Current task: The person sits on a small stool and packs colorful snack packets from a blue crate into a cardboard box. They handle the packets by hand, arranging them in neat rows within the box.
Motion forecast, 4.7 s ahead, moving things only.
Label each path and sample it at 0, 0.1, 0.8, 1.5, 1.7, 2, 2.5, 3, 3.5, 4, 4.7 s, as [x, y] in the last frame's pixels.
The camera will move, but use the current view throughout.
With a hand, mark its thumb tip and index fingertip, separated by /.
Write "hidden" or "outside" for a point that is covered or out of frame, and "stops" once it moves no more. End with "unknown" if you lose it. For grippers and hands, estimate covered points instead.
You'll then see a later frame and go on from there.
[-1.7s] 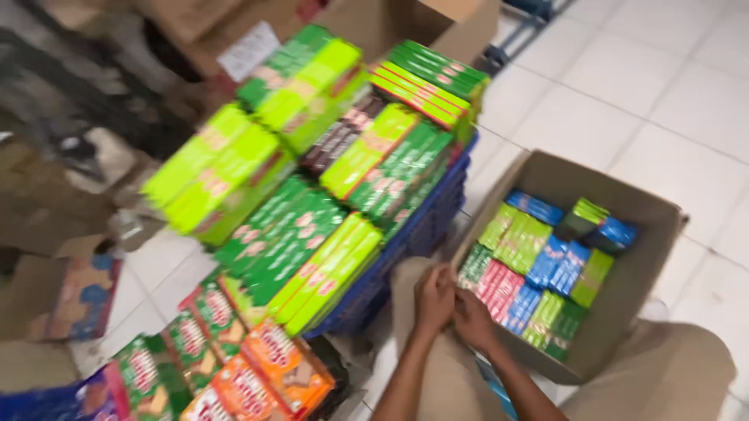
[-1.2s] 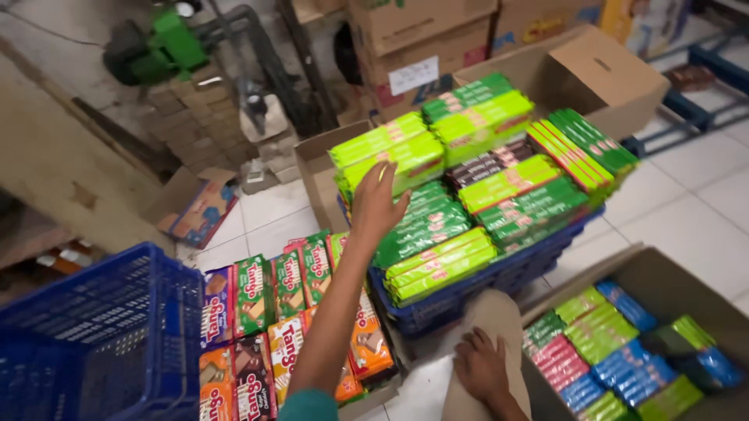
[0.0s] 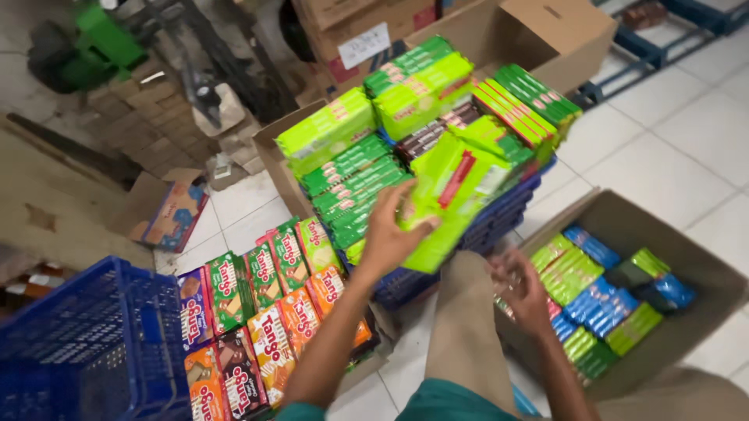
lime green wafer packet bunch: [454, 199] [481, 217] [611, 320] [547, 310] [546, 310] [545, 309] [541, 300] stops
lime green wafer packet bunch: [325, 130] [325, 130] [325, 130] [325, 130] [325, 130] [325, 130] [325, 130] [325, 130] [325, 130] [353, 126] [382, 131]
left hand: [435, 221]/[416, 181] [464, 235]/[443, 192] [526, 287]/[529, 273] [504, 319]/[501, 298] [508, 318]/[506, 297] [512, 312]/[508, 294] [509, 308]/[505, 292] [515, 277]/[520, 273] [370, 178]/[360, 160] [363, 148]/[343, 106] [381, 151]/[348, 117]
right hand: [496, 289]/[509, 258] [516, 283]/[531, 237] [596, 310]/[652, 320] [532, 305]/[563, 305] [530, 309]/[563, 303] [520, 311]/[558, 304] [536, 318]/[553, 310] [509, 306]/[515, 286] [460, 312]/[459, 311] [441, 293]/[438, 295] [457, 292]/[461, 275]

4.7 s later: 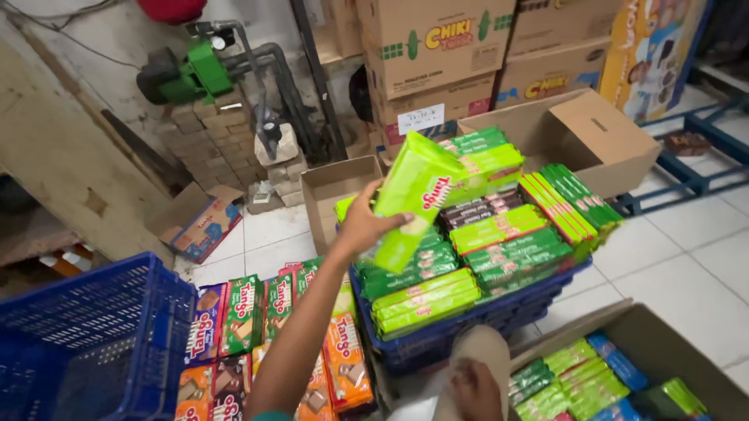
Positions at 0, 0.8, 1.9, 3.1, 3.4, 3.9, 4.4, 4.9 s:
lime green wafer packet bunch: [415, 199] outside outside outside stops
lime green wafer packet bunch: [486, 171] [486, 171] [486, 171] [486, 171] [486, 171] [484, 178] [488, 181] [576, 231]
left hand: [411, 216]/[388, 180] [580, 401]/[577, 370] outside/[551, 402] [553, 351]/[550, 346] [498, 229]/[489, 215] [470, 211]/[471, 176] [481, 201]/[473, 171] [549, 261]/[535, 215]
right hand: [455, 374]/[463, 356] outside [554, 418]/outside [492, 391]/[494, 371] [458, 389]/[465, 368] [454, 391]/[460, 370] [450, 383]/[458, 366] [525, 365]/[539, 345]

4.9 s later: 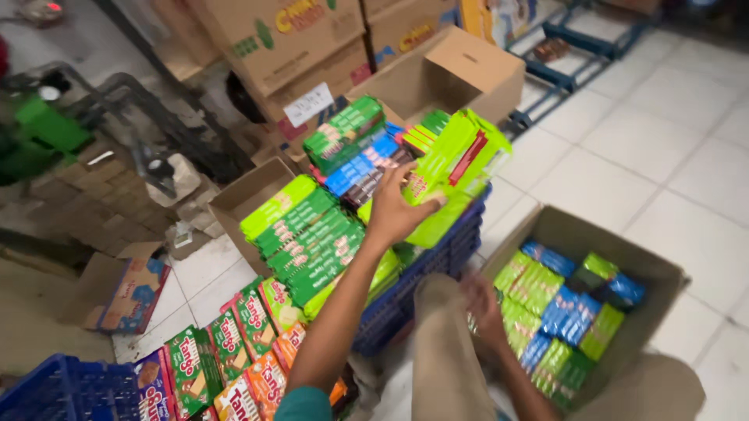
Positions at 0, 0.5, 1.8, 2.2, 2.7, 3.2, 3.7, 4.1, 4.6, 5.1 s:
lime green wafer packet bunch: [453, 170] [597, 295] [563, 368] [558, 358] stops
dark green wafer packet bunch: [345, 134] [345, 134] [345, 134] [345, 134] [345, 134] [345, 134] [367, 127] [369, 123] [447, 131] [608, 312]
left hand: [441, 206]/[418, 166] [566, 306]/[551, 272] [507, 363]/[501, 354] [504, 359]/[501, 352] [508, 322]/[514, 314] [410, 227]/[408, 222] [367, 149]/[345, 113] [368, 144]/[349, 111] [435, 168]/[412, 136] [593, 322]/[569, 286]
right hand: [467, 301]/[475, 278] [584, 309]/[641, 298] [541, 364]/[573, 368] [530, 372]/[565, 383] [520, 345]/[523, 335] [436, 340]/[428, 328] [441, 337]/[435, 336] [440, 331]/[432, 333] [463, 312]/[461, 295] [596, 332]/[646, 302]

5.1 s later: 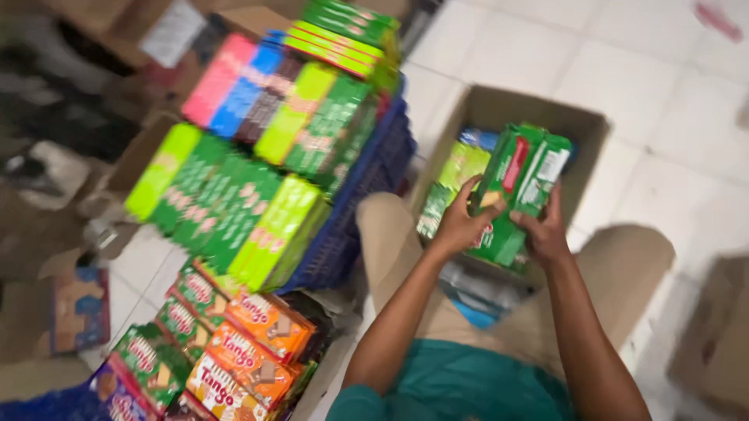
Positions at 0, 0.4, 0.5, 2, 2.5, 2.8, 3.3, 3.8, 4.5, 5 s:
dark green wafer packet bunch: [518, 193] [551, 211] [548, 213] [521, 235] stops
dark green wafer packet bunch: [351, 21] [351, 21] [351, 21] [351, 21] [362, 21] [368, 15] outside [571, 82] [561, 187] [561, 207]
left hand: [504, 209]/[480, 178] [480, 262]/[478, 243] [479, 265]/[470, 248] [444, 126]/[449, 126] [370, 28]/[391, 12] [372, 28]/[397, 3] [397, 10]/outside [551, 108]/[568, 37] [478, 254]/[480, 241] [468, 261]/[470, 265]
right hand: [513, 214]/[554, 169] [526, 210]/[568, 189] [528, 215]/[564, 195] [493, 228]/[498, 212] [500, 202]/[508, 182] [507, 204]/[514, 185] [517, 198]/[526, 181] [555, 164]/[633, 83] [540, 200]/[571, 189] [547, 216]/[560, 195]

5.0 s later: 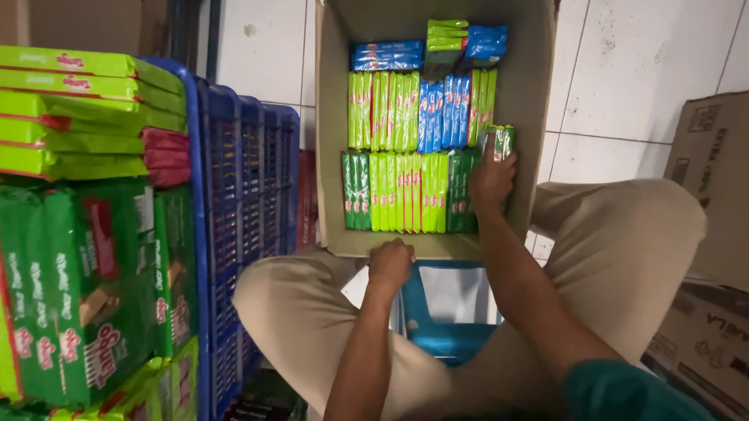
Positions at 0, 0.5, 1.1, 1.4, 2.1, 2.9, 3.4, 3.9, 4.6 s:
dark green wafer packet bunch: [496, 150] [495, 113] [479, 74] [486, 124] [481, 185] stops
lime green wafer packet bunch: [58, 131] [58, 131] [58, 131] [58, 131] [58, 131] [58, 131] [48, 150] [69, 103] outside
left hand: [408, 259]/[412, 259] [407, 264]/[411, 258] [401, 266]/[408, 262] [406, 263]/[409, 260] [405, 262]/[409, 259] [399, 246]/[400, 235] [31, 152]/[41, 91] [120, 133]/[111, 94] outside
right hand: [483, 167]/[491, 135] [480, 133]/[485, 100] [471, 107]/[477, 60] [470, 144]/[483, 108] [458, 166]/[476, 148] [412, 211]/[410, 198] [431, 261]/[425, 245] [472, 239]/[469, 222] [483, 269]/[481, 241]

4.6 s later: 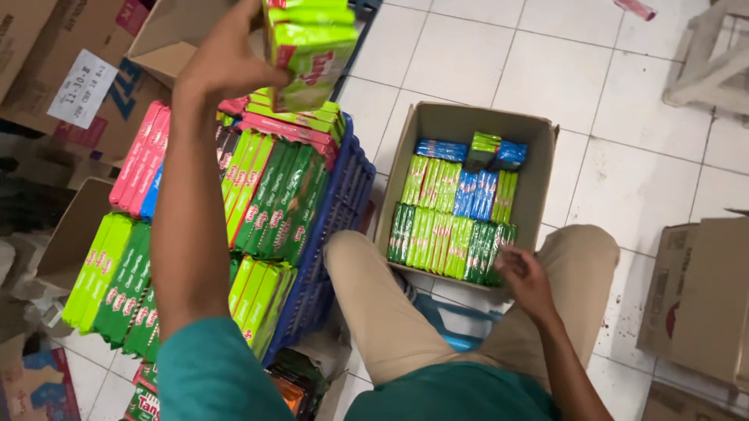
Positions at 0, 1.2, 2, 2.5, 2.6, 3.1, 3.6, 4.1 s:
lime green wafer packet bunch: [309, 53] [436, 172] [424, 176] [413, 168] stops
dark green wafer packet bunch: [279, 199] [279, 199] [279, 199] [279, 199] [279, 199] [282, 166] [286, 169] [370, 173]
left hand: [283, 77]/[288, 19] [399, 222]/[393, 187] [413, 218]/[397, 183] [405, 194]/[405, 181] [399, 195]/[401, 188] [293, 185]/[259, 164] [302, 188]/[268, 155] [367, 191]/[337, 151]
right hand: [499, 264]/[500, 248] [425, 173]/[451, 168] [409, 189]/[430, 170] [422, 224]/[421, 214] [427, 234]/[422, 225] [434, 266]/[428, 254] [443, 270]/[440, 256] [436, 246]/[442, 213]

